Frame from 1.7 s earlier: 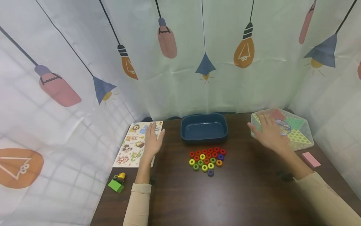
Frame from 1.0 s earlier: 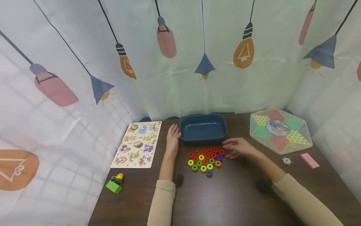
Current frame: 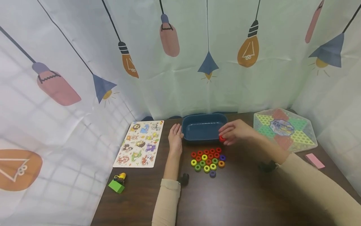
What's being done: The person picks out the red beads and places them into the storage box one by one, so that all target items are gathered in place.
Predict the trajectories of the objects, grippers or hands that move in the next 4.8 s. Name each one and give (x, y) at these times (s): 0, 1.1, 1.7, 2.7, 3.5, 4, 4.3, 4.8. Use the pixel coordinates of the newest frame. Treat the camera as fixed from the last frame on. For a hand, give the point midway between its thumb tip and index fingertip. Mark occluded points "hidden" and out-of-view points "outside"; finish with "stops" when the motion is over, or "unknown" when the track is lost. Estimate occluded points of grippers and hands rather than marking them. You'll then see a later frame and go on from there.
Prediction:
red ring bead: (222, 139) (191, 128) stops
red ring bead: (218, 150) (218, 150) (218, 150) (219, 152) (204, 122) (199, 125) stops
right hand: (216, 135) (185, 127) (203, 129) (215, 152) (199, 120) (195, 124) (196, 123) (207, 140)

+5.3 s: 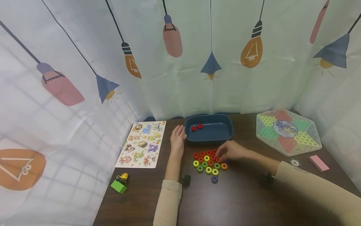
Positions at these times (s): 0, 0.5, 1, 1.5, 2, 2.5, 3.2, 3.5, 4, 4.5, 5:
red ring bead: (218, 159) (218, 161) (210, 137) (206, 125) (203, 127) stops
red ring bead: (214, 152) (214, 152) (214, 152) (214, 152) (214, 152) (214, 152) (217, 154) (213, 131) (208, 126) stops
right hand: (214, 160) (213, 162) (206, 137) (201, 124) (202, 124) (212, 150) (211, 153) (207, 129) (204, 123) (206, 122) (206, 144)

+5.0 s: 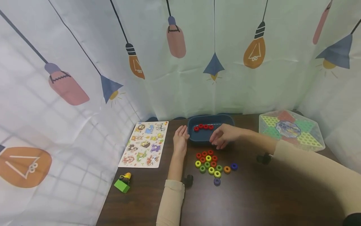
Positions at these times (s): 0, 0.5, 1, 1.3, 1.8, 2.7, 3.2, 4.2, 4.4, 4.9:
red ring bead: (214, 158) (214, 159) (214, 153) (214, 131) (216, 127) stops
red ring bead: (210, 152) (210, 152) (210, 152) (210, 152) (210, 152) (210, 152) (209, 152) (201, 132) (199, 132) (199, 134)
right hand: (209, 144) (209, 158) (208, 152) (208, 129) (210, 125) (205, 147) (203, 156) (195, 130) stops

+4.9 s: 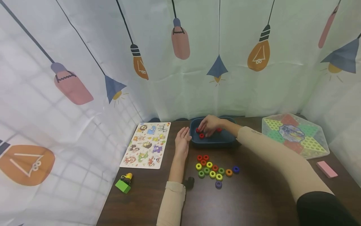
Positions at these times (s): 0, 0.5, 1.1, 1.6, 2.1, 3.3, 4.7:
red ring bead: (215, 168) (215, 168) (214, 170) (214, 171) (208, 141) hidden hidden
red ring bead: (206, 158) (206, 158) (206, 158) (206, 158) (206, 158) (206, 158) (204, 148)
right hand: (197, 131) (205, 148) (209, 167) (207, 168) (202, 136) (198, 132) (197, 146)

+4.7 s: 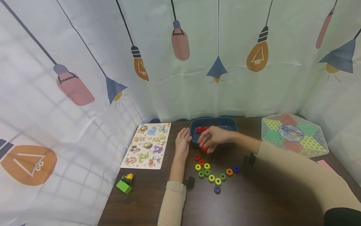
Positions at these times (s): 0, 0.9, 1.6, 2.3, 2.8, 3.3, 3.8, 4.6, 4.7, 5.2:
red ring bead: (204, 148) (213, 134) stops
red ring bead: (197, 158) (197, 158) (197, 158) (199, 158) (200, 158) (210, 134) (219, 131) (217, 135) stops
right hand: (197, 146) (207, 131) (195, 138) (189, 160) (192, 158) (203, 132) (213, 128) (201, 133) (198, 140) (193, 164)

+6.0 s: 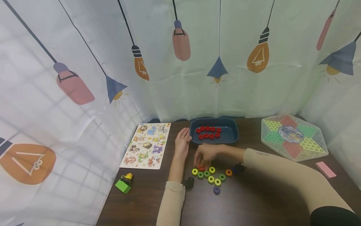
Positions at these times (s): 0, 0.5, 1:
red ring bead: (201, 168) (202, 142) (205, 130)
right hand: (194, 167) (195, 140) (198, 127)

